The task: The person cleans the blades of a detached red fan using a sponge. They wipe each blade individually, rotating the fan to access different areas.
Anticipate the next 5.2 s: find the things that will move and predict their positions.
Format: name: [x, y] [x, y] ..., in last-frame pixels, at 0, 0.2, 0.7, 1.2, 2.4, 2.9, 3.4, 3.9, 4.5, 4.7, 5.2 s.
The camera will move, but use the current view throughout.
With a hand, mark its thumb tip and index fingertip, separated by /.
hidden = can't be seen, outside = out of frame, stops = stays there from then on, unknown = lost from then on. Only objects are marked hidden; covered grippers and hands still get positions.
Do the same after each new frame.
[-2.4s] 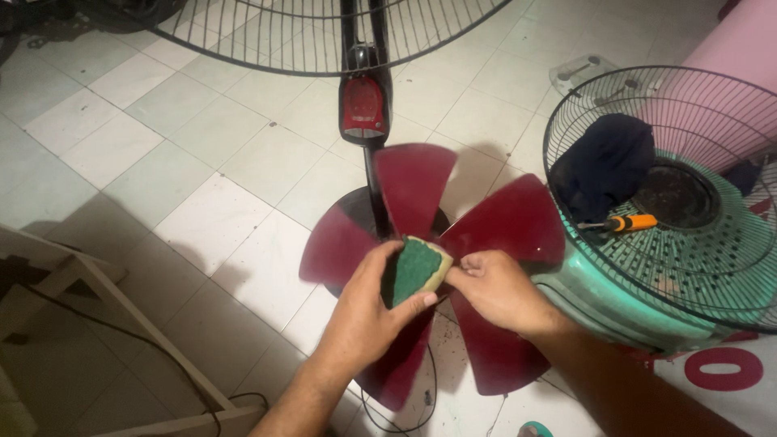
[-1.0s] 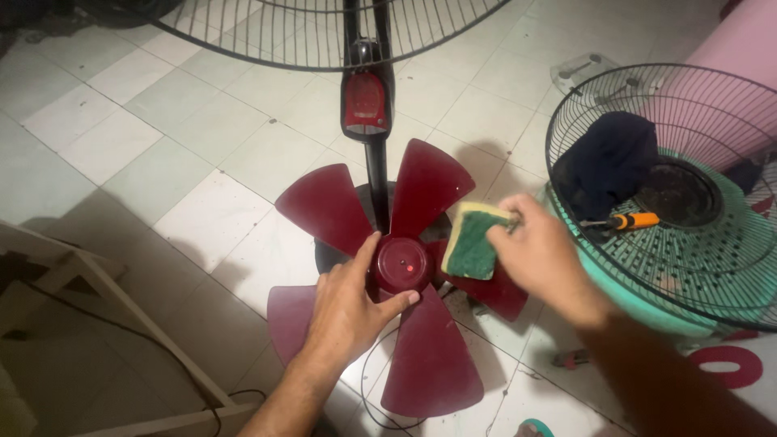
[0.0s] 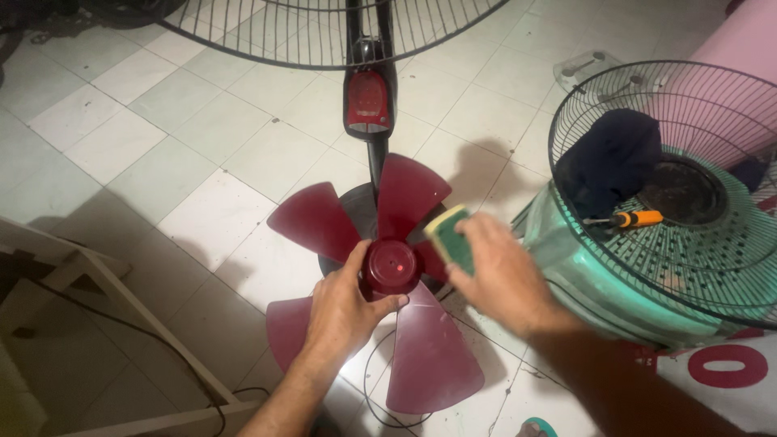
red five-blade fan propeller: [392, 266] [386, 267] [381, 267] [378, 264] [382, 260] [379, 253] [377, 250] [387, 252] [386, 245] [376, 244] [375, 242]
green and yellow sponge: [453, 238] [446, 253] [465, 254] [488, 250] [488, 241] [470, 238] [447, 251] [434, 278] [437, 269] [453, 253] [449, 255]
left hand: [405, 305]/[371, 239] [399, 307]/[364, 241] [396, 305]/[359, 243] [393, 302]/[363, 241] [398, 294]/[354, 234] [398, 280]/[349, 235] [398, 278]/[348, 237] [411, 284]/[360, 236] [409, 283]/[353, 234] [406, 276]/[349, 234] [404, 272]/[345, 234]
right hand: [451, 268]/[465, 228] [449, 281]/[456, 242] [463, 275]/[474, 234] [478, 263]/[499, 233] [490, 266]/[498, 223] [472, 265]/[477, 227] [459, 285]/[454, 241] [441, 308]/[429, 264] [438, 298]/[431, 256] [458, 285]/[453, 232] [454, 285]/[450, 244]

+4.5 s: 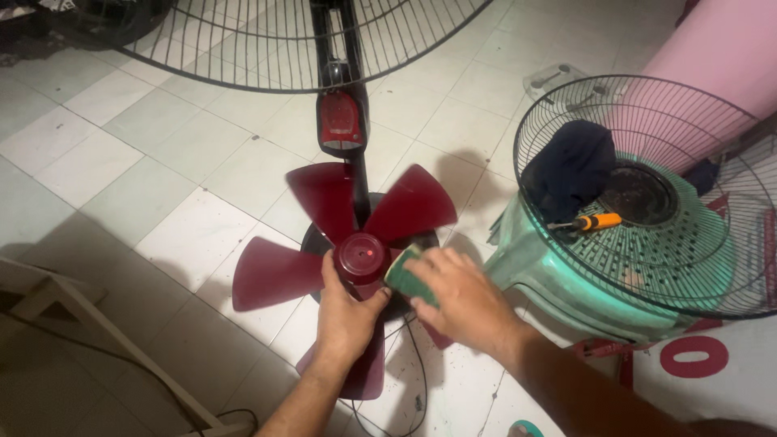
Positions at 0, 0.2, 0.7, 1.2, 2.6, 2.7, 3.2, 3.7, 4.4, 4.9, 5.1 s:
red five-blade fan propeller: [362, 256] [352, 256] [351, 254] [347, 248] [344, 242] [342, 241] [365, 258] [387, 273] [388, 286] [396, 286] [384, 285]
green and yellow sponge: [410, 276] [424, 260] [421, 262] [436, 251] [428, 280] [450, 248] [442, 251] [416, 280] [464, 233] [458, 248] [483, 242]
left hand: [385, 291]/[330, 247] [381, 285]/[326, 247] [380, 281]/[323, 247] [378, 276]/[322, 245] [380, 270]/[311, 243] [379, 269]/[309, 241] [392, 289]/[330, 247] [414, 314]/[357, 250] [393, 329]/[363, 255] [384, 341]/[370, 253] [376, 334]/[363, 248]
right hand: [412, 304]/[404, 264] [430, 290]/[423, 241] [427, 290]/[422, 252] [446, 280]/[435, 236] [449, 306]/[428, 270] [461, 280]/[456, 236] [455, 283]/[445, 241] [438, 309]/[415, 272] [469, 267]/[464, 225] [462, 270]/[458, 234] [483, 257]/[489, 226]

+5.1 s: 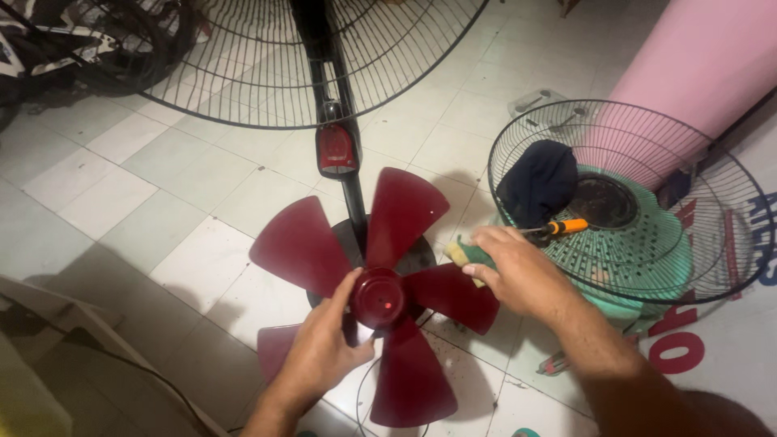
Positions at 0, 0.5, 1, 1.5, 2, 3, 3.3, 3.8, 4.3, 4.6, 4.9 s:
red five-blade fan propeller: [379, 299] [357, 293] [369, 297] [366, 296] [364, 289] [377, 291] [376, 295] [376, 301] [364, 288] [378, 302] [386, 299]
green and yellow sponge: [469, 257] [496, 259] [485, 248] [463, 238] [406, 261] [413, 259] [406, 261] [465, 250] [457, 255] [438, 255] [449, 250]
left hand: [371, 344]/[359, 265] [356, 335]/[341, 265] [388, 317]/[354, 278] [389, 306]/[356, 277] [398, 296]/[382, 259] [379, 276]/[383, 272] [388, 284]/[393, 277] [344, 261]/[351, 255] [324, 255]/[328, 252] [332, 266]/[325, 266] [351, 280]/[326, 287]
right hand: [469, 271]/[474, 243] [486, 248]/[473, 244] [472, 244]/[471, 233] [456, 247]/[463, 234] [422, 278]/[414, 260] [423, 279]/[422, 253] [414, 280]/[416, 248] [458, 268]/[464, 246] [456, 275]/[457, 237] [463, 267]/[446, 243] [473, 263]/[455, 237]

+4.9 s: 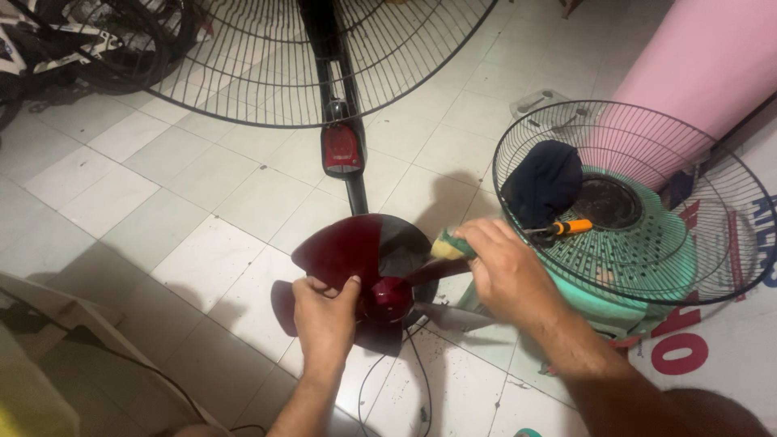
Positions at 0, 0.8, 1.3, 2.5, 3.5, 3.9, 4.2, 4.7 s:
red five-blade fan propeller: [388, 297] [380, 289] [376, 288] [373, 290] [363, 279] [362, 287] [357, 276] [360, 285]
green and yellow sponge: [452, 248] [460, 229] [421, 251] [411, 258] [414, 252] [393, 261] [424, 243] [395, 264]
left hand: [352, 279]/[327, 286] [399, 278]/[402, 275] [399, 278]/[403, 272] [394, 276]/[397, 274] [380, 277]/[384, 266] [387, 277]/[387, 266] [371, 274]/[375, 268] [380, 281]/[381, 272]
right hand: [476, 260]/[458, 235] [450, 241]/[459, 217] [423, 271]/[425, 239] [412, 293]/[413, 227] [436, 270]/[425, 239] [421, 278]/[406, 248] [442, 260]/[433, 232] [419, 285]/[407, 254]

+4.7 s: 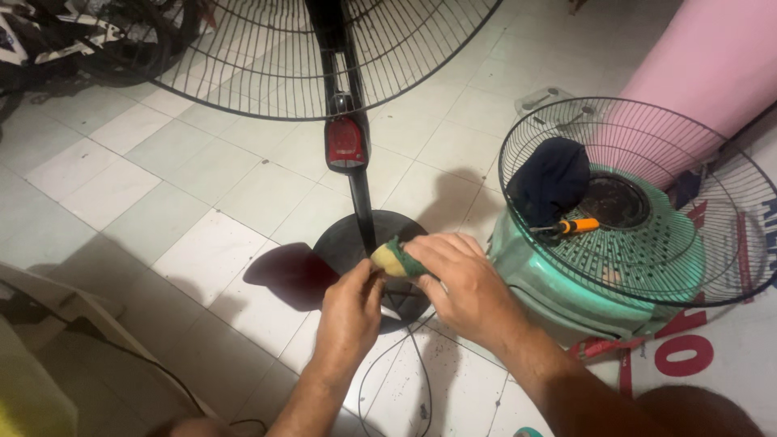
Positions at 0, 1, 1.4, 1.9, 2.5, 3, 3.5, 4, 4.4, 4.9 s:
red five-blade fan propeller: [362, 280] [361, 275] [362, 279] [355, 271] [373, 272] [390, 282] [388, 279] [373, 293] stops
green and yellow sponge: [397, 259] [422, 247] [477, 225] [456, 243] [471, 231] [447, 237] [436, 240] [398, 263] [398, 248] [402, 260]
left hand: [382, 276]/[382, 267] [382, 272]/[388, 266] [350, 254]/[356, 244] [332, 243]/[337, 233] [328, 240]/[337, 232] [347, 274]/[340, 295] [376, 280]/[371, 292] [389, 288]/[397, 275] [384, 290]/[393, 272] [380, 292]/[395, 269]
right hand: [422, 280]/[410, 249] [435, 269]/[430, 240] [468, 247]/[473, 230] [457, 264]/[460, 224] [468, 251]/[470, 223] [475, 247]/[456, 223] [466, 250]/[443, 228] [426, 276]/[408, 250] [399, 276]/[404, 226] [427, 277]/[414, 249]

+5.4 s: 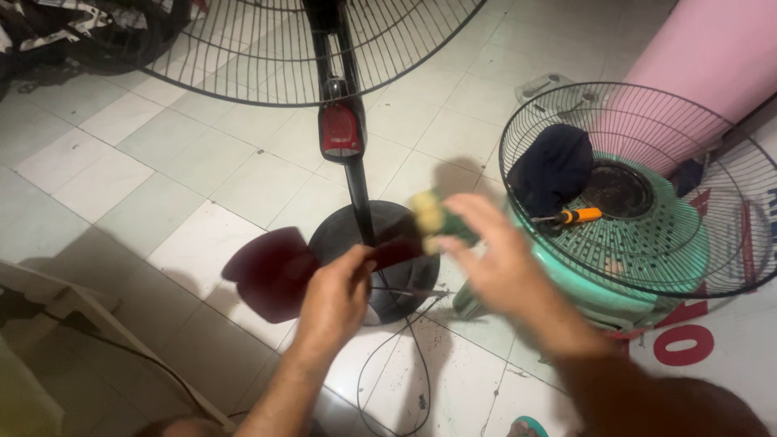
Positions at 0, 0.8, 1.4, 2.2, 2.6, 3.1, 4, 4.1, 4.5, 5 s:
red five-blade fan propeller: [354, 274] [368, 281] [365, 278] [363, 277] [358, 273] [358, 269] [361, 283] [361, 286] stops
green and yellow sponge: [438, 220] [442, 234] [442, 231] [433, 234] [481, 217] [453, 239] [404, 242] [431, 223] [409, 239] [408, 239]
left hand: [368, 267]/[375, 256] [377, 268]/[383, 259] [378, 268]/[387, 258] [377, 271]/[386, 260] [336, 246]/[338, 224] [331, 240]/[335, 221] [389, 276]/[394, 262] [386, 271]/[392, 252] [384, 271]/[392, 257] [393, 272]/[399, 249]
right hand: [445, 245]/[444, 213] [444, 248]/[448, 219] [453, 251]/[451, 223] [442, 253]/[441, 221] [483, 236]/[481, 211] [468, 253]/[458, 225] [425, 262]/[417, 234] [429, 242]/[438, 214] [415, 264]/[417, 208] [432, 259]/[418, 225]

